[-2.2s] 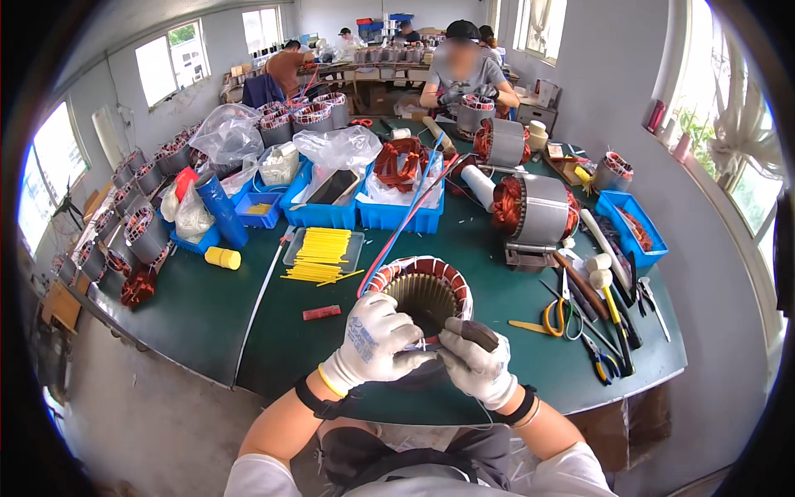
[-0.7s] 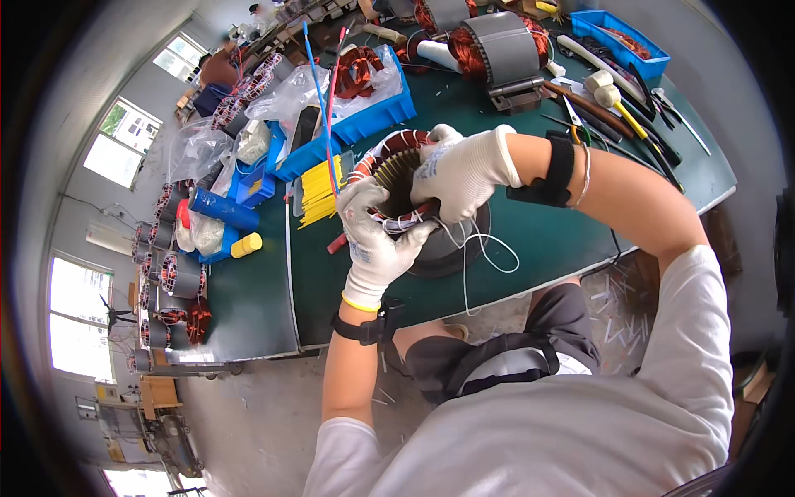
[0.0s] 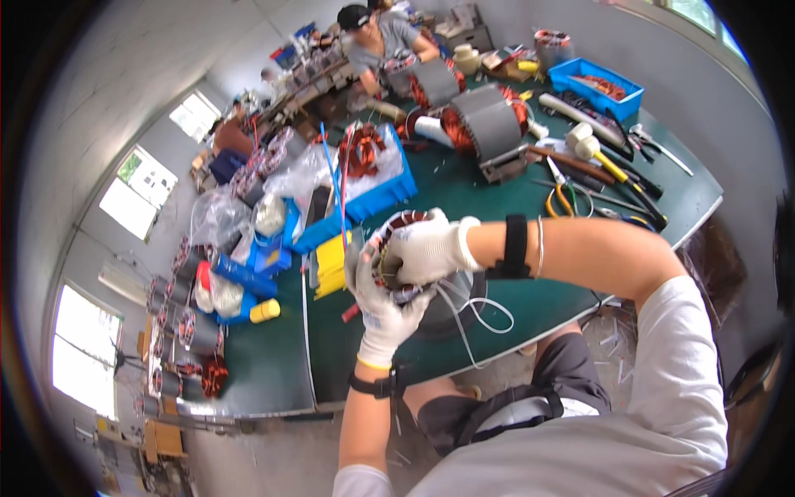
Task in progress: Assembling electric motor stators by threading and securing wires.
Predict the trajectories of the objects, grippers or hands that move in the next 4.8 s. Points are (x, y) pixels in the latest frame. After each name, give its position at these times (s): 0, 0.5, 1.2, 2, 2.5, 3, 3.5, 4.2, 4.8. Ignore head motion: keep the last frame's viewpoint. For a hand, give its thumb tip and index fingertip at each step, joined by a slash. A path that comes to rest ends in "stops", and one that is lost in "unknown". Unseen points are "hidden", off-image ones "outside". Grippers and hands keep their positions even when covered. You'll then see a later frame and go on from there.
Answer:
white lacing cord: (470, 308) (452, 287) (586, 283) (458, 275) (450, 289) (447, 333) (440, 298) (461, 290) (484, 311)
dark-handled lacing hook: hidden (492, 255) (764, 306) (473, 281) (476, 295) (452, 287) (451, 309) (507, 262) (499, 267)
left hand: (433, 290)/(365, 254) (433, 281)/(418, 254) (439, 287)/(422, 252) (437, 286)/(432, 276) (432, 287)/(432, 265) (421, 296)/(436, 273) (421, 292)/(439, 282) (429, 285)/(414, 232) (437, 288)/(346, 247)
right hand: (403, 277)/(403, 275) (498, 278)/(471, 266) unknown

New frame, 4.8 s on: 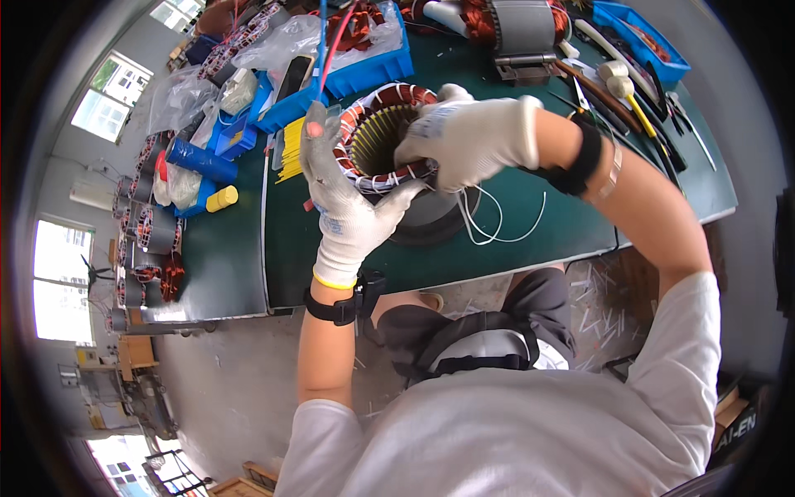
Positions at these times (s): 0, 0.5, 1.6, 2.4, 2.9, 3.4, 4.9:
copper-wound stator with red and blue leads: (390, 149) (405, 148) (403, 154) (401, 152) (403, 152) (401, 148) (403, 138)
white lacing cord: (487, 231) (441, 207) (454, 188) (454, 188) (451, 194) (498, 186) (465, 264)
dark-handled lacing hook: (510, 179) (500, 182) (486, 207) (488, 199) (488, 191) (566, 175) hidden
left hand: (428, 189)/(314, 117) (428, 183)/(408, 120) (432, 181)/(415, 125) (429, 182)/(416, 127) (428, 182)/(416, 127) (428, 182)/(418, 126) (415, 186)/(441, 167)
right hand: (451, 184)/(402, 159) (508, 206)/(490, 199) (491, 210)/(480, 201) (489, 202)/(478, 190) (482, 192)/(474, 178) (561, 219)/(559, 173) (430, 194)/(420, 214)

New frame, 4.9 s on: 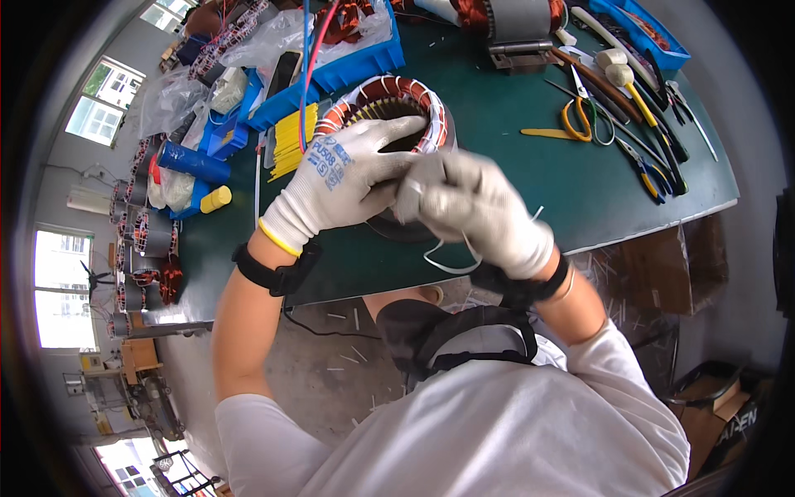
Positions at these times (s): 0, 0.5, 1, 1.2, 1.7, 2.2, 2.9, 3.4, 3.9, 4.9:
white lacing cord: (457, 266) (428, 192) (483, 180) (449, 206) (463, 205) (451, 187) (590, 210) (435, 170) (442, 179) (434, 219)
dark-handled lacing hook: hidden (428, 212) (593, 153) (519, 165) (441, 99) (518, 129) (763, 317) (456, 167) (467, 184) (480, 161)
left hand: (406, 182)/(432, 161) (410, 185)/(431, 155) (417, 183)/(403, 160) (411, 191)/(403, 164) (413, 183)/(329, 89) (417, 191)/(404, 118) (402, 192)/(427, 175) (417, 181)/(424, 145) (416, 184)/(420, 165) (410, 183)/(418, 171)
right hand: (419, 193)/(410, 213) (429, 242)/(414, 242) (570, 186)/(569, 142) (497, 196)/(471, 151) (447, 155)/(410, 132) (522, 156)/(506, 149) (760, 336)/(758, 341) (433, 187)/(442, 143) (435, 209)/(458, 174) (449, 264)/(435, 261)

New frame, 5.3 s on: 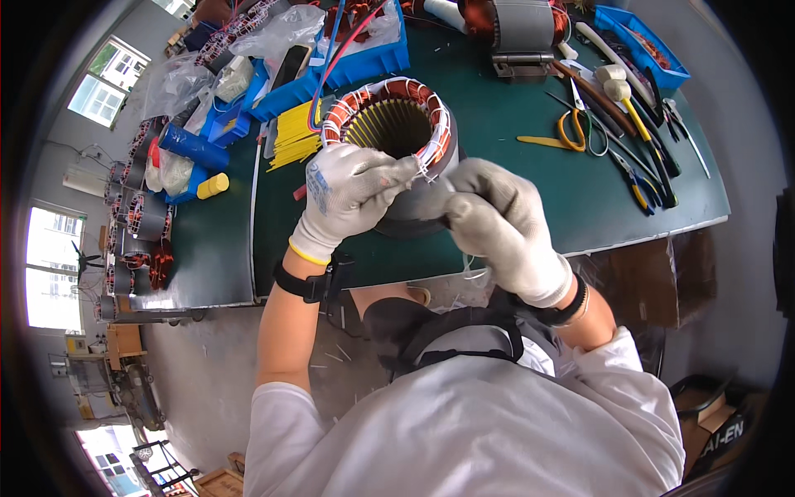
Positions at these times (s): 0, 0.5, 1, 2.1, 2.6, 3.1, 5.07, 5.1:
white lacing cord: (437, 189) (434, 224) (453, 207) (435, 203) (449, 174) (458, 201) (424, 203) (422, 205)
dark-handled lacing hook: (497, 160) (510, 164) (521, 167) (518, 85) (475, 194) (496, 201) (443, 186) (443, 187)
left hand: (401, 176)/(418, 166) (437, 182)/(418, 150) (406, 188)/(395, 159) (417, 183)/(400, 123) (419, 182)/(414, 150) (421, 182)/(415, 151) stops
right hand: (446, 203)/(433, 210) (435, 242)/(418, 242) (495, 196)/(475, 159) (515, 104)/(496, 71) (468, 216)/(453, 209) (493, 230)/(476, 212) (437, 217)/(415, 219) (433, 218)/(411, 220)

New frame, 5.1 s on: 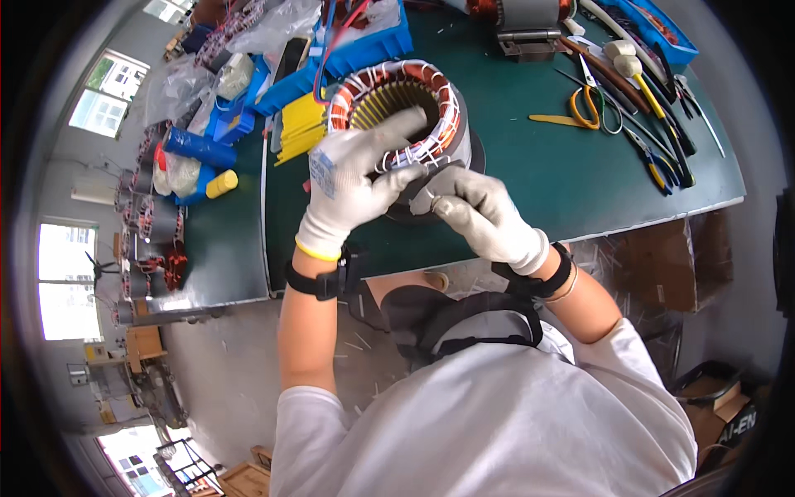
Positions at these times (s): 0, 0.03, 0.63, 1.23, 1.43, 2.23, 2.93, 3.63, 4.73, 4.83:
white lacing cord: (430, 193) (428, 195) (448, 169) (459, 177) (455, 188) (472, 180) (464, 256) (513, 199) (504, 203) (482, 180)
dark-handled lacing hook: (445, 174) (445, 175) (526, 87) (504, 143) (504, 152) (531, 136) (586, 160) (628, 182) (506, 155) (517, 136)
red lighter: (307, 186) (307, 186) hidden hidden hidden hidden hidden (317, 175) (517, 148) (493, 156)
left hand: (426, 173)/(420, 140) (427, 174)/(421, 142) (427, 168)/(433, 142) (427, 166)/(430, 141) (425, 166)/(429, 142) (420, 172)/(426, 146) (406, 175)/(410, 164) (321, 191)/(311, 177) (450, 176)/(432, 179) (442, 182)/(432, 190)
right hand: (440, 207)/(419, 210) (437, 208)/(416, 211) (510, 120)/(498, 100) (472, 183)/(473, 115) (498, 189)/(465, 175) (480, 201)/(492, 150) (442, 144)/(424, 167) (610, 210)/(600, 175) (498, 159)/(506, 159) (480, 167)/(494, 150)

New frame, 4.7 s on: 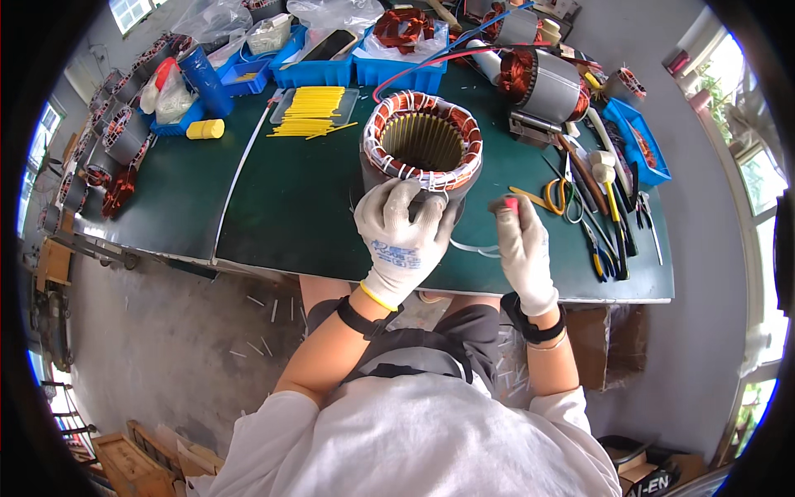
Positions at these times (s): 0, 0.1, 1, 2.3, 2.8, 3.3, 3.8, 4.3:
white lacing cord: (470, 248) (459, 223) (454, 233) (452, 231) (450, 236) (451, 237) (462, 266) (429, 254)
dark-handled lacing hook: (498, 207) (514, 196) (484, 195) (486, 196) (485, 196) (482, 197) (481, 195) hidden
red lighter: (511, 205) (490, 204) (462, 215) (463, 215) (463, 215) (461, 218) (463, 217) (474, 195)
left hand: (446, 207)/(437, 203) (439, 209)/(433, 212) (477, 299)/(474, 295) (476, 300)/(474, 295) (472, 302)/(471, 297) (474, 300)/(473, 296) (487, 327)/(486, 322) (399, 273)/(395, 274)
right hand: (493, 208)/(494, 211) (475, 209)/(491, 200) (443, 212)/(455, 201) (445, 207)/(459, 202) (448, 212)/(459, 204) (444, 216)/(458, 210) (445, 211)/(458, 207) (444, 201)/(466, 184)

